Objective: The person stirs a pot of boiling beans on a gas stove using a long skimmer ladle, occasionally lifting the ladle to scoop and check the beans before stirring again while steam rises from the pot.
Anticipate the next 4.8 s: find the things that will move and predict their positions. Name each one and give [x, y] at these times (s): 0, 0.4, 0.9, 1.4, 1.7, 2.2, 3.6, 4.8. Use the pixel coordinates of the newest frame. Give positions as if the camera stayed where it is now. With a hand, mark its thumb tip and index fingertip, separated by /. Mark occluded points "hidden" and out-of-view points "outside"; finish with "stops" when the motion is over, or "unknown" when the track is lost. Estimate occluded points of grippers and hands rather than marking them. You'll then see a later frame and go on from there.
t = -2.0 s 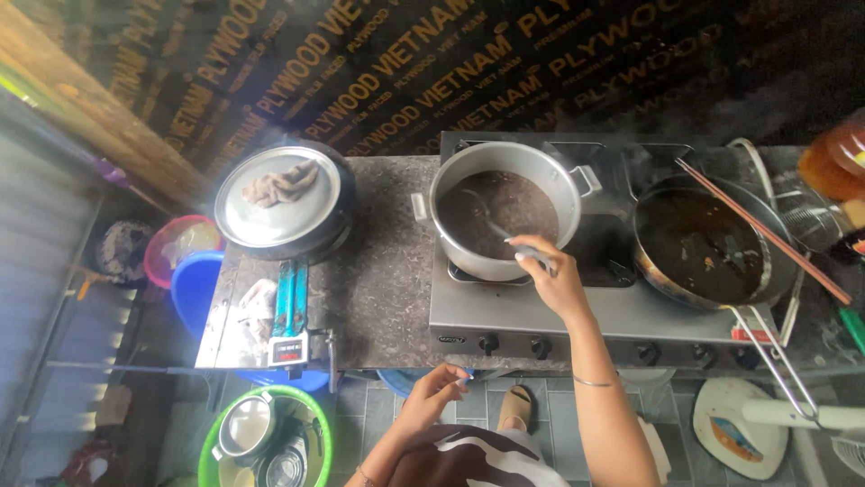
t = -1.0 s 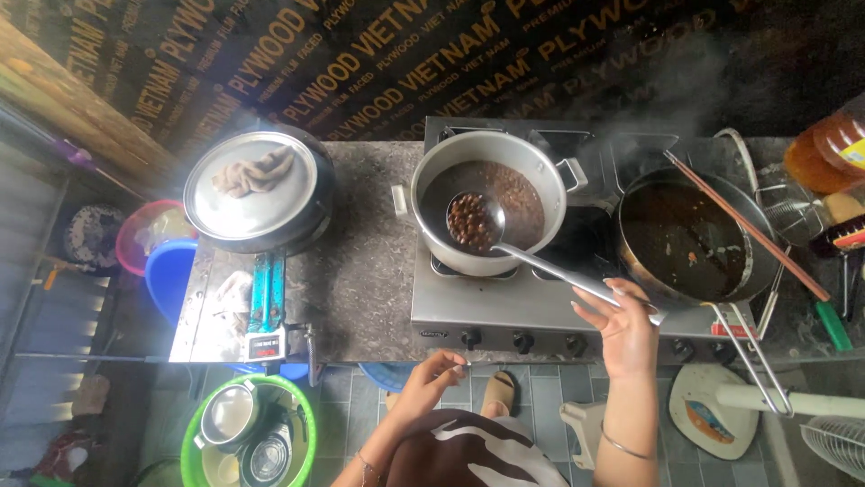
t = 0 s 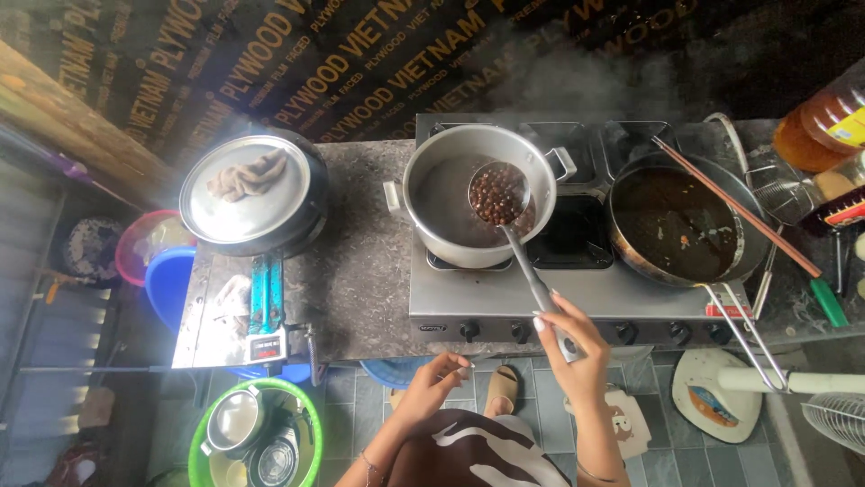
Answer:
long metal skimmer ladle: [522, 254] [507, 257] [513, 250] [472, 231] [470, 220] [505, 204] [508, 251] [508, 250]
left hand: [459, 373]/[465, 366] [450, 370]/[458, 358] [452, 380]/[453, 374] [440, 371]/[443, 362] [432, 367]/[436, 358] [441, 364]/[445, 355] [456, 362]/[457, 353] [462, 366]/[465, 357]
right hand: [541, 325]/[544, 313] [519, 345]/[512, 333] [541, 322]/[540, 306] [499, 262]/[503, 254] [478, 256]/[479, 250] [510, 241]/[503, 228] [540, 295]/[549, 293] [534, 315]/[542, 296]

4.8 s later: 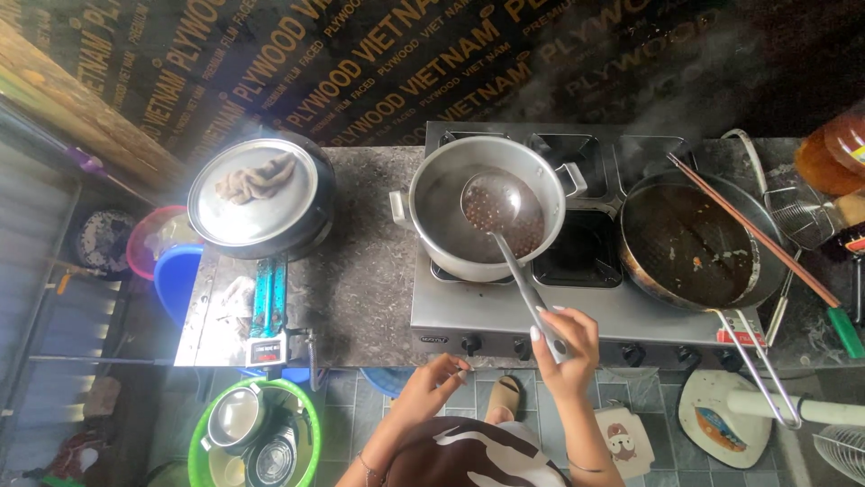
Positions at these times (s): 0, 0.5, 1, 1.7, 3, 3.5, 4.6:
long metal skimmer ladle: [514, 264] [513, 261] [498, 254] [500, 233] [471, 254] [471, 242] [478, 257]
left hand: [460, 377]/[464, 368] [457, 375]/[460, 367] [456, 375]/[457, 365] [461, 370]/[463, 362] [409, 280]/[398, 280] [390, 298]/[388, 298] [396, 292]/[401, 289]
right hand: [535, 333]/[545, 314] [536, 312]/[542, 297] [515, 328]/[507, 320] [499, 291]/[495, 276] [479, 270]/[480, 260] [479, 251]/[481, 240] [502, 279]/[503, 273]

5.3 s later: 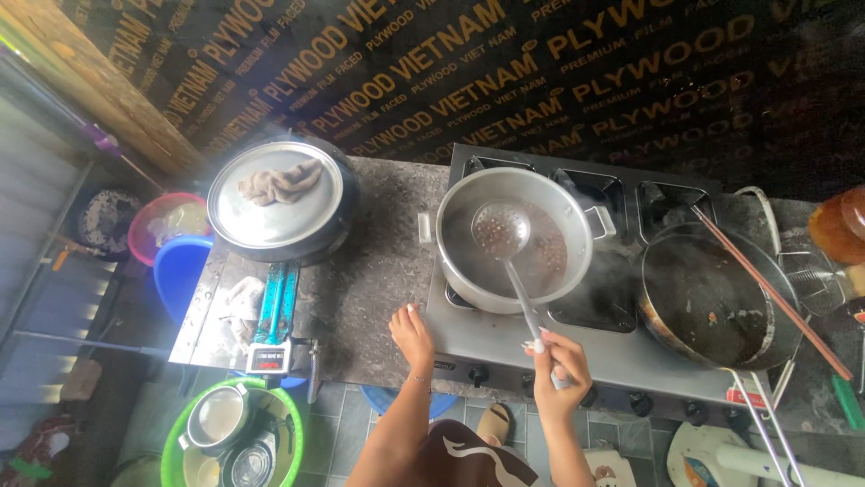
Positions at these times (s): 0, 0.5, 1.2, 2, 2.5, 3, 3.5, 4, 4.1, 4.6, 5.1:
long metal skimmer ladle: [518, 285] [519, 281] [540, 278] [511, 253] [566, 256] [544, 268] [551, 234] [566, 265] [559, 268] [529, 246] [567, 270]
right hand: [541, 344]/[540, 346] [533, 345]/[543, 325] [540, 341]/[548, 324] [506, 283]/[512, 278] [565, 270]/[567, 269] [575, 245]/[566, 250] [556, 266]/[553, 252] [568, 280]/[564, 273] [571, 280]/[571, 271] [549, 273]/[545, 262] [593, 295]/[585, 281]

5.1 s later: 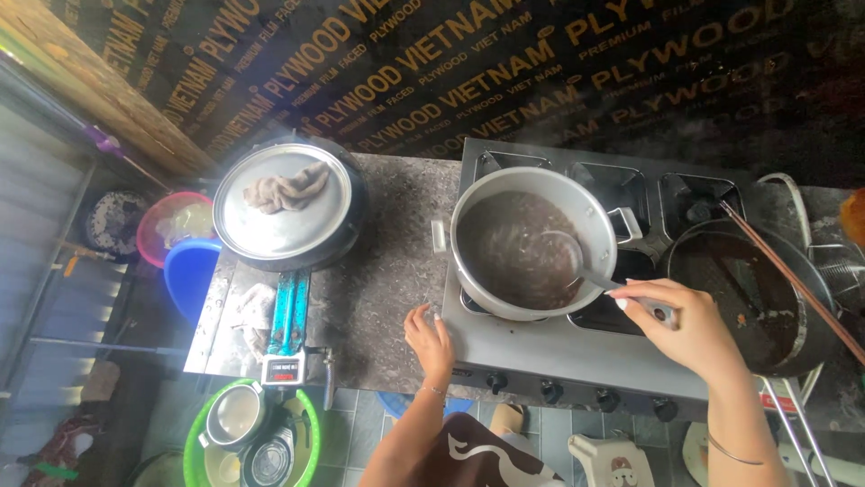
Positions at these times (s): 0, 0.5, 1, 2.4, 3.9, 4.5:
long metal skimmer ladle: [595, 279] [540, 262] [591, 294] [601, 299] [565, 303] [571, 268]
right hand: [624, 306]/[615, 291] [558, 292]/[552, 278] [614, 309]/[609, 295] [619, 309]/[613, 294] [590, 323]/[583, 307] [598, 280]/[594, 267]

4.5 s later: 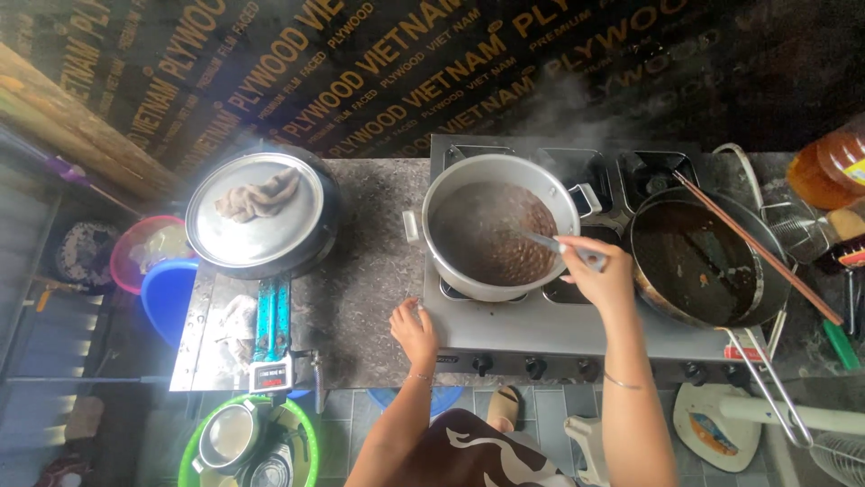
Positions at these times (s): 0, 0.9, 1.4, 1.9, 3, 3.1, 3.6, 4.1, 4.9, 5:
long metal skimmer ladle: [538, 239] [524, 247] [529, 279] [521, 249] [501, 259] [504, 264] [514, 280] stops
right hand: [564, 247]/[560, 236] [543, 257]/[539, 247] [550, 290]/[545, 276] [521, 253]/[527, 237] [496, 286]/[500, 279] [506, 296]/[512, 290] [519, 333]/[525, 331] [519, 340]/[524, 336] stops

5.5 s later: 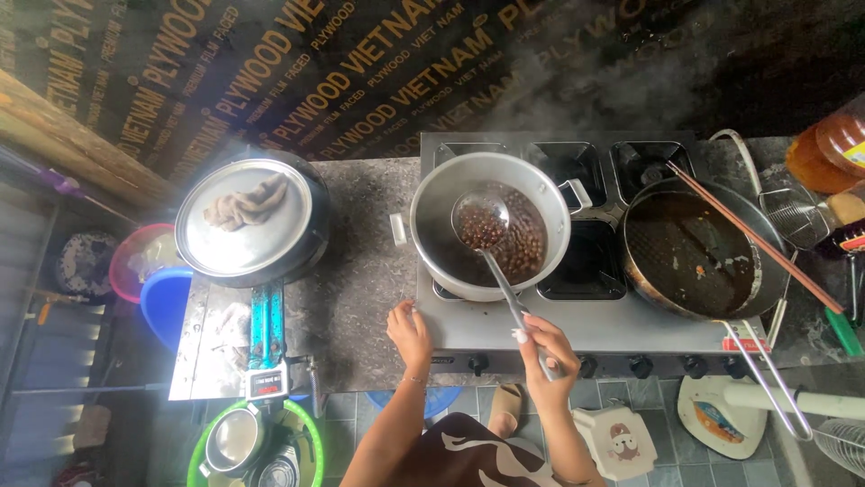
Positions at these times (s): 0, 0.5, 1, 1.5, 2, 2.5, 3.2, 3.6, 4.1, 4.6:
long metal skimmer ladle: [503, 281] [506, 282] [509, 284] [512, 286] [513, 286] [528, 288] [535, 280] [528, 269] [531, 241] [521, 247]
right hand: [524, 335]/[523, 331] [534, 330]/[532, 319] [553, 324]/[544, 314] [565, 326]/[553, 323] [587, 324]/[567, 325] [564, 337]/[569, 320] [563, 328]/[565, 327] [559, 335]/[560, 316] [534, 306]/[531, 295] [564, 291]/[561, 282]

